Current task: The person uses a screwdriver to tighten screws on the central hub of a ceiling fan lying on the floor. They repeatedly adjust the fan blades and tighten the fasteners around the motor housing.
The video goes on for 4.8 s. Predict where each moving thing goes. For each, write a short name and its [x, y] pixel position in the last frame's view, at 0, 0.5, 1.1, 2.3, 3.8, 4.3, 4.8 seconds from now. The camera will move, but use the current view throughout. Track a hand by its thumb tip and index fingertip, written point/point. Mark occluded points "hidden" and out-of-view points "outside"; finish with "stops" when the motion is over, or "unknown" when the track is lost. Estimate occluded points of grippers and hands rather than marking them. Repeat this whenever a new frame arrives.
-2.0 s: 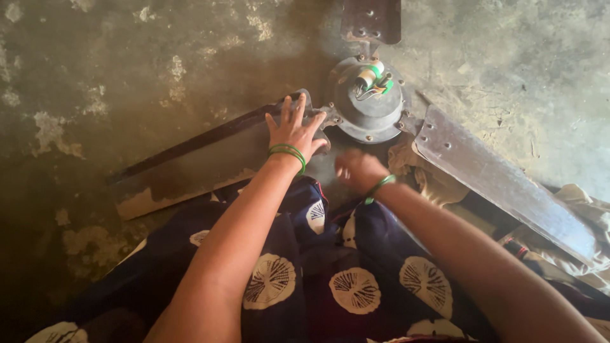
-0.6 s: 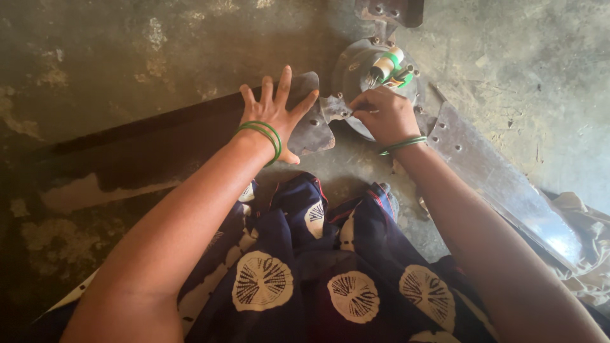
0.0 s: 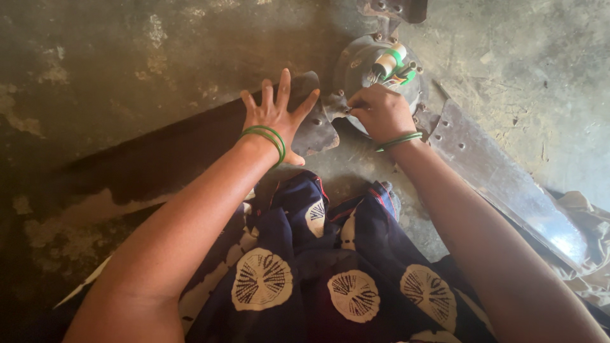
blue-handled screwdriver: [444, 91] [444, 91] [444, 91] [444, 91] [444, 91] [444, 91] [466, 110]
left hand: [299, 170]/[316, 90] [299, 169]/[317, 91] [301, 167]/[317, 90] [308, 168]/[317, 89] [350, 143]/[351, 81] [367, 121]/[368, 68] [373, 108]/[372, 56]
right hand: [353, 112]/[352, 103] [348, 112]/[348, 105] [348, 110]/[346, 100] [342, 113]/[346, 104] [516, 103]/[519, 100] [471, 105]/[474, 104] [469, 102]/[473, 103]

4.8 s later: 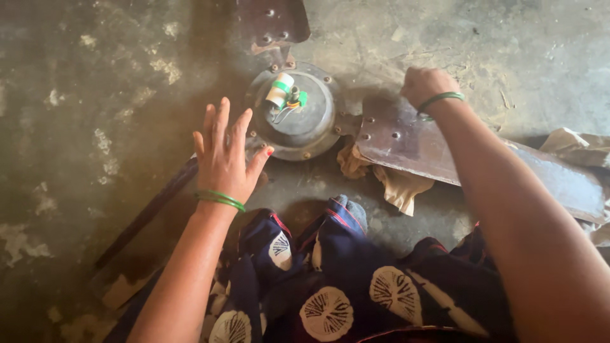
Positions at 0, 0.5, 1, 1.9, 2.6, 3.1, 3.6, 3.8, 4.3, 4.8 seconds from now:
blue-handled screwdriver: [412, 91] [402, 96] [358, 135] [183, 37] [272, 44] [339, 69] [319, 91] [308, 100] [291, 97] [280, 97]
left hand: [271, 150]/[246, 109] [267, 146]/[241, 91] [235, 156]/[229, 152] [90, 142]/[85, 153] [173, 144]/[167, 151] [253, 151]/[257, 146] [270, 152]/[273, 140] [269, 150]/[271, 136] [247, 148]/[242, 127] [243, 153]/[239, 138]
right hand: [404, 86]/[410, 85] [310, 90]/[291, 81] [258, 177]/[259, 160] [366, 202]/[355, 186] [374, 105]/[357, 50] [356, 94]/[361, 24] [284, 141]/[309, 29] [272, 151]/[290, 68] [239, 140]/[230, 79] [223, 141]/[194, 89]

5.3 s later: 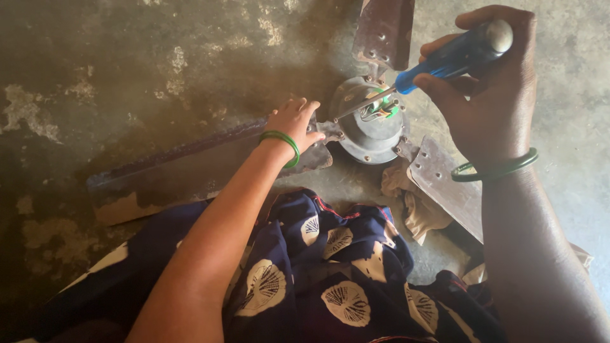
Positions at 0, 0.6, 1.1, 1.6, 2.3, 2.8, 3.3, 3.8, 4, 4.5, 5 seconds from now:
blue-handled screwdriver: [399, 86] [393, 85] [389, 80] [387, 79] [385, 75] [392, 70] [378, 73] [372, 69] [374, 70] [379, 73] [377, 77]
left hand: [322, 136]/[316, 103] [321, 139]/[315, 104] [320, 138]/[315, 105] [320, 138]/[314, 105] [320, 139]/[316, 106] [320, 138]/[316, 105] [378, 104]/[373, 75] [367, 81]/[368, 78] [369, 82]/[370, 79] [370, 85]/[371, 81] [368, 88]/[370, 82]
right hand: [421, 83]/[470, 32] [413, 80]/[459, 25] [415, 75]/outside [411, 75]/[461, 4] [409, 65]/[445, 8] [417, 54]/[449, 13] [386, 57]/outside [401, 51]/outside [412, 48]/outside [403, 66]/[401, 18] [391, 77]/[393, 34]

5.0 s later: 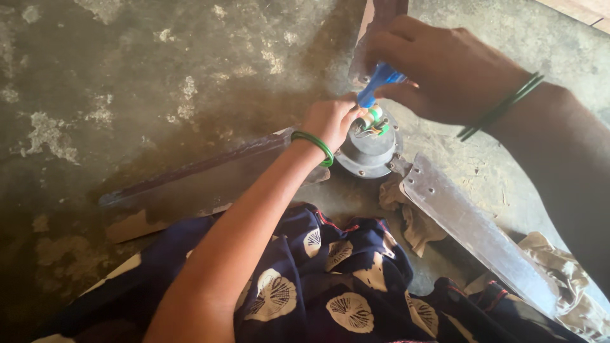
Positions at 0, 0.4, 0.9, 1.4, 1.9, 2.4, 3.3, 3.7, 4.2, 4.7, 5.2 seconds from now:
blue-handled screwdriver: [365, 100] [367, 100] [363, 98] [379, 96] [374, 107] [366, 93] [365, 99] [356, 98] [355, 96] [359, 94] [360, 98]
left hand: [358, 110]/[360, 106] [302, 189]/[300, 119] [295, 197]/[300, 128] [294, 196]/[298, 127] [352, 145]/[341, 91] [372, 103]/[367, 89] [369, 108]/[360, 97] [361, 105]/[349, 97] [357, 100]/[354, 85] [357, 99]/[357, 95] [356, 104]/[355, 96]
right hand: [375, 99]/[375, 65] [375, 99]/[379, 72] [370, 94]/[372, 60] [381, 82]/[407, 61] [367, 85]/[391, 65] [376, 83]/[381, 46] [370, 87]/[384, 48] [354, 78]/[386, 45] [362, 83]/[378, 40] [368, 86]/[390, 36] [369, 88]/[385, 45]

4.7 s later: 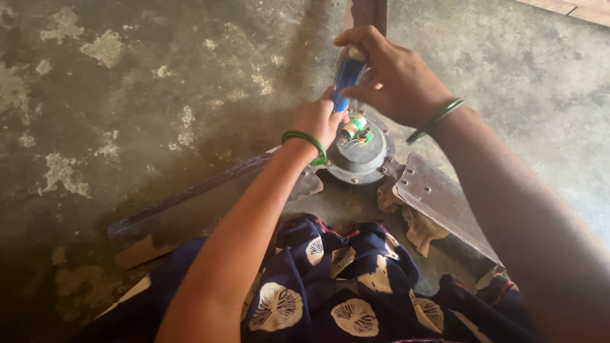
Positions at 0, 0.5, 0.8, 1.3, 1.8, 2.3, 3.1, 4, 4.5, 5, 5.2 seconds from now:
blue-handled screwdriver: [340, 104] [342, 107] [343, 112] [364, 131] [367, 138] [363, 138] stops
left hand: [343, 109]/[343, 105] [343, 114]/[342, 106] [345, 118]/[339, 113] [362, 131]/[363, 114] [367, 142]/[370, 119] [364, 143]/[364, 115] [362, 142]/[367, 111] [362, 142]/[367, 111] [362, 143]/[367, 111] [365, 142]/[365, 115] [362, 143]/[364, 115]
right hand: [341, 96]/[354, 49] [342, 98]/[350, 58] [338, 96]/[351, 67] [376, 137]/[390, 92] [381, 141]/[402, 99] [367, 142]/[399, 103] [370, 138]/[404, 100] [369, 136]/[405, 100] [368, 137]/[404, 99] stops

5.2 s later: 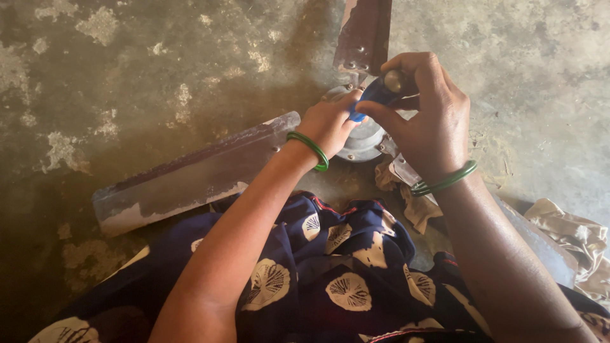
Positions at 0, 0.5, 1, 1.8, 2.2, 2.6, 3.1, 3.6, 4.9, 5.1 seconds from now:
blue-handled screwdriver: [356, 112] [354, 111] [353, 110] [343, 97] [352, 107] [383, 106] [387, 102] [389, 104] [404, 96] [399, 99]
left hand: [359, 120]/[361, 91] [355, 118]/[360, 92] [339, 138]/[340, 93] [302, 161]/[304, 107] [310, 174]/[300, 119] [316, 175]/[299, 122] [313, 168]/[301, 124] [326, 148]/[327, 132] [329, 145]/[329, 142] [330, 147]/[330, 142]
right hand: [354, 107]/[391, 66] [355, 109]/[386, 67] [361, 111]/[367, 79] [353, 92]/[356, 63] [358, 95]/[371, 66] [404, 94]/[426, 66] [409, 87]/[433, 64] [414, 81]/[441, 53] [434, 79]/[459, 55] [422, 83]/[444, 62]

